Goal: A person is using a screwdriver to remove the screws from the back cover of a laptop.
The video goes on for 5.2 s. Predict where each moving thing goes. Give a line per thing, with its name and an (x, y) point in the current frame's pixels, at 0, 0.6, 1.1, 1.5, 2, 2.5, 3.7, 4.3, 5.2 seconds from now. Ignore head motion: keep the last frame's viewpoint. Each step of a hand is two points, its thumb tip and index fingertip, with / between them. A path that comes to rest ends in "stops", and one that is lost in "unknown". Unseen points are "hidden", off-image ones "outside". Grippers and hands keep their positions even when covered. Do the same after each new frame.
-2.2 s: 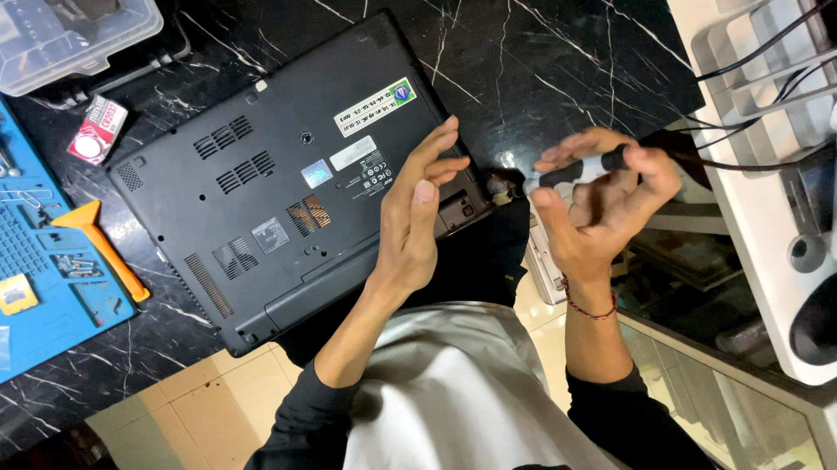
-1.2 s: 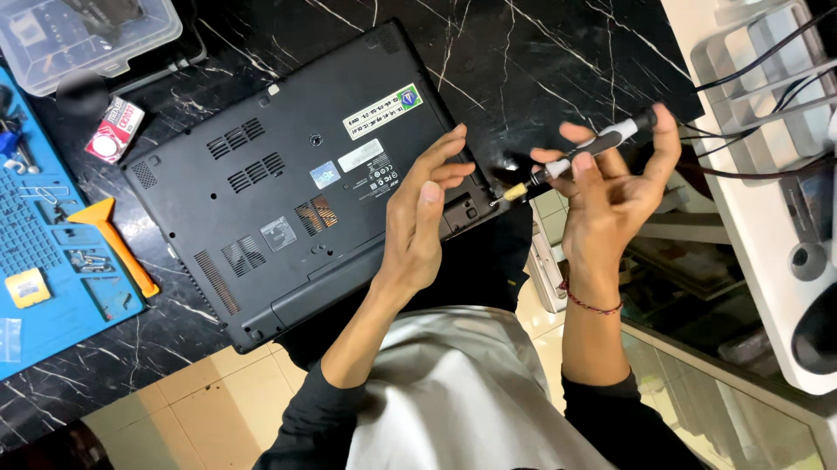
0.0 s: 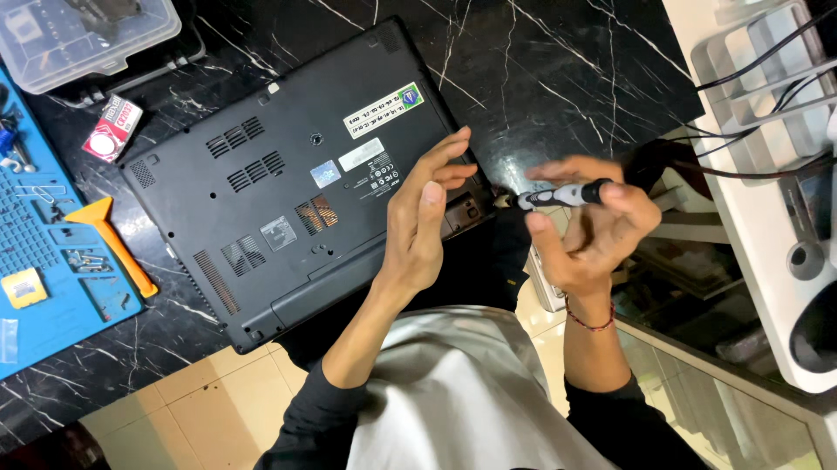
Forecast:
grey and black precision screwdriver: (557, 197) (583, 160) (510, 146) (320, 184) (91, 225) outside outside outside (313, 196)
tiny laptop screw: hidden (493, 205) (413, 216) (249, 285) (67, 338) hidden hidden hidden hidden
left hand: (434, 184)/(466, 145) (447, 185)/(469, 150) (411, 231)/(396, 220) (237, 301)/(227, 301) (64, 350)/(69, 344) outside outside outside (166, 264)/(219, 220)
right hand: (533, 208)/(613, 181) (595, 157)/(660, 123) (516, 153)/(590, 96) (319, 189)/(371, 100) (81, 227)/(87, 129) outside outside outside (320, 200)/(331, 137)

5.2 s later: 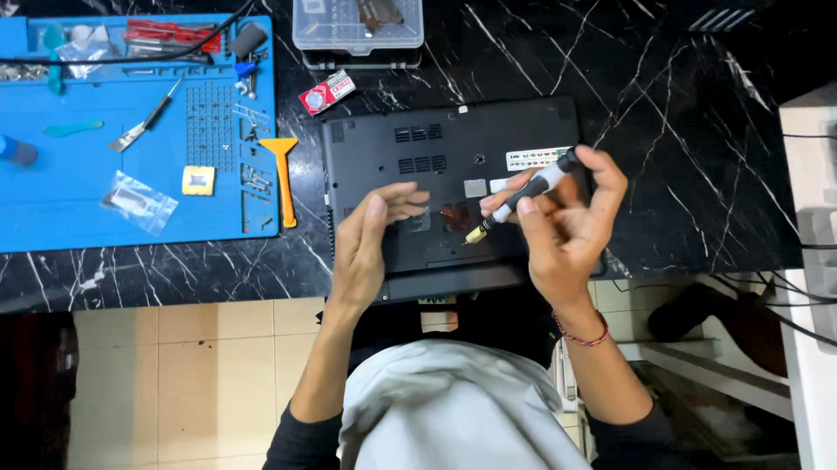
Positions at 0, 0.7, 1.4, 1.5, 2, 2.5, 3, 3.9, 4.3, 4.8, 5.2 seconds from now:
grey and black precision screwdriver: (526, 193) (423, 261) (353, 271) (354, 268) (329, 289) (439, 229) (474, 231) (562, 221) (581, 213) (570, 211) (584, 211)
left hand: (377, 202)/(415, 187) (273, 276)/(318, 230) (262, 295)/(300, 234) (259, 296)/(291, 232) (258, 294)/(263, 230) (371, 304)/(347, 278) (374, 307)/(346, 286) (380, 307)/(360, 278) (392, 301)/(372, 277) (415, 293)/(403, 268) (451, 288)/(420, 216)
right hand: (525, 199)/(573, 156) (429, 267)/(456, 235) (366, 274)/(374, 255) (366, 272)/(375, 250) (349, 294)/(327, 289) (441, 234)/(443, 195) (472, 237)/(484, 188) (557, 210)/(600, 153) (578, 198)/(631, 153) (569, 195)/(612, 152) (583, 195)/(626, 153)

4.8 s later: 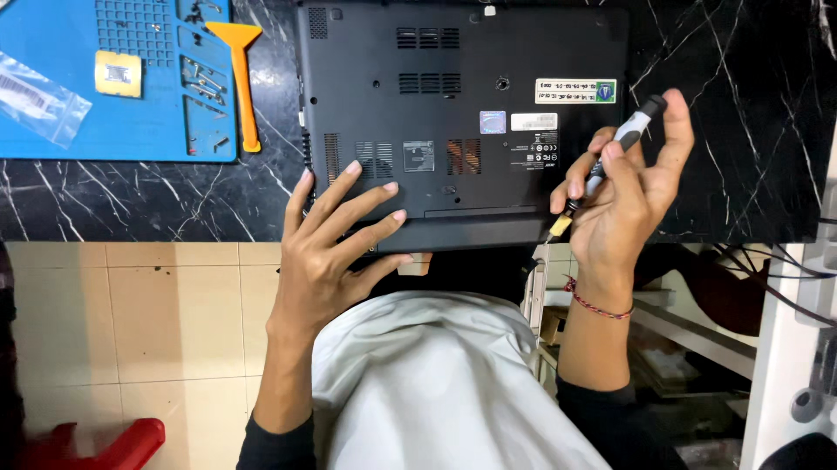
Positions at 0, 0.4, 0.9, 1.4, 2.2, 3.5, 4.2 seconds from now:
grey and black precision screwdriver: (605, 164) (622, 166) (689, 175) (679, 180) (665, 174) stops
left hand: (413, 251)/(400, 220) (456, 248)/(427, 155) (475, 250)/(460, 177) (482, 250)/(431, 186) (465, 245)/(455, 185) (476, 242)/(436, 187) (475, 247)/(428, 175)
right hand: (611, 145)/(676, 94) (627, 146)/(690, 96) (700, 156)/(776, 117) (692, 162)/(759, 125) (679, 155)/(738, 116) (680, 165)/(738, 123) (678, 163)/(732, 121)

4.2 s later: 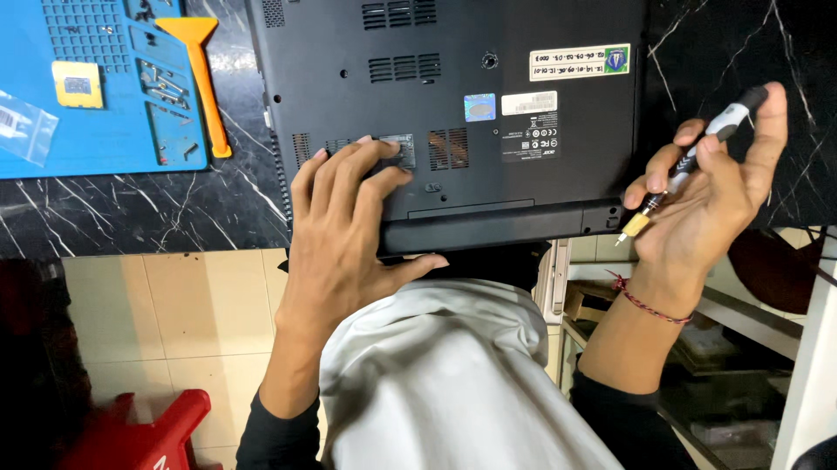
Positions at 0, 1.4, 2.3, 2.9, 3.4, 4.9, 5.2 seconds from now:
grey and black precision screwdriver: (688, 162) (704, 179) (358, 272) (260, 277) (227, 293) (227, 275) (239, 272)
left hand: (456, 258)/(403, 179) (481, 249)/(462, 222) (177, 283)/(256, 165) (103, 295)/(216, 161) (111, 292)/(223, 165) stops
right hand: (706, 143)/(779, 87) (723, 156)/(804, 106) (373, 270)/(410, 259) (279, 278)/(280, 283) (260, 301)/(238, 307) (261, 283)/(236, 273) (270, 288)/(259, 259)

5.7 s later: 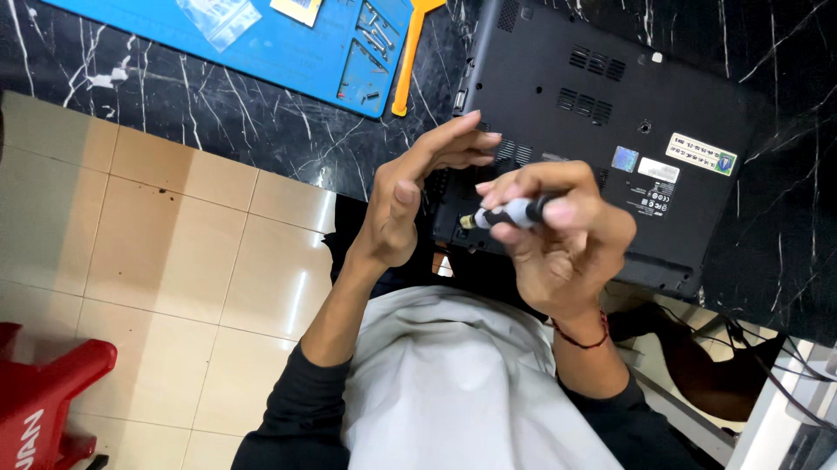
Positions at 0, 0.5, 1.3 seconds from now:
grey and black precision screwdriver: (504, 214) (508, 205) (510, 193)
right hand: (511, 228)/(558, 204) (511, 231)/(570, 194) (503, 224)/(565, 177)

